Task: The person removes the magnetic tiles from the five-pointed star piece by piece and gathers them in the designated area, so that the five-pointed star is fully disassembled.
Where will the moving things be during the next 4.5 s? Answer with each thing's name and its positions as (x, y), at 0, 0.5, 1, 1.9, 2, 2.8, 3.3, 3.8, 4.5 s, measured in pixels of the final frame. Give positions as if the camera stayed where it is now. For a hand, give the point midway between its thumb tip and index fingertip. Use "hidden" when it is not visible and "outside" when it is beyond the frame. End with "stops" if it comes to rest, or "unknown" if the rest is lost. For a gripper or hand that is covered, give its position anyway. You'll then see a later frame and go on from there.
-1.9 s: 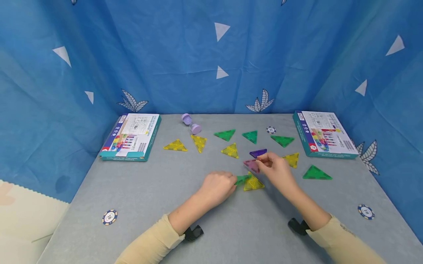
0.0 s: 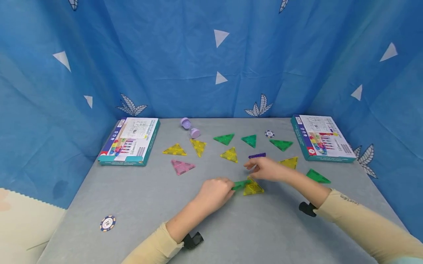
yellow triangular magnetic tile: (253, 189) (252, 189) (234, 164) (212, 167) stops
green triangular magnetic tile: (241, 185) (241, 185) (239, 190) (238, 191) (239, 191) (243, 182) (244, 177) (245, 176) (251, 176)
left hand: (233, 193) (232, 193) (231, 198) (232, 196) (231, 195) (225, 192) (226, 193) (225, 195) (213, 199)
right hand: (245, 173) (250, 190) (234, 166) (234, 174) (239, 186) (249, 183) (247, 171) (245, 170) (217, 200)

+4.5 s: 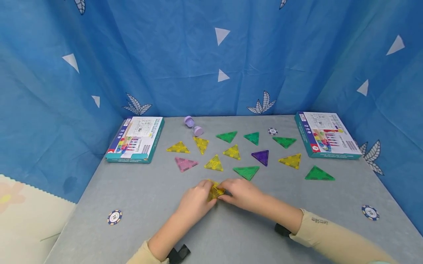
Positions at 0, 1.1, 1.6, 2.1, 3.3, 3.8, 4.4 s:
yellow triangular magnetic tile: (216, 191) (280, 178) stops
yellow triangular magnetic tile: hidden (210, 194) (210, 193) (208, 192) (176, 173) (164, 166) (164, 169)
purple triangular magnetic tile: hidden (218, 191) (218, 190) (216, 190) (216, 177) (216, 181) (209, 182)
left hand: (215, 194) (212, 195) (212, 194) (211, 194) (169, 171) (156, 167) (157, 171)
right hand: (218, 196) (292, 175) (284, 176) (224, 188) (220, 177) (219, 181) (210, 175)

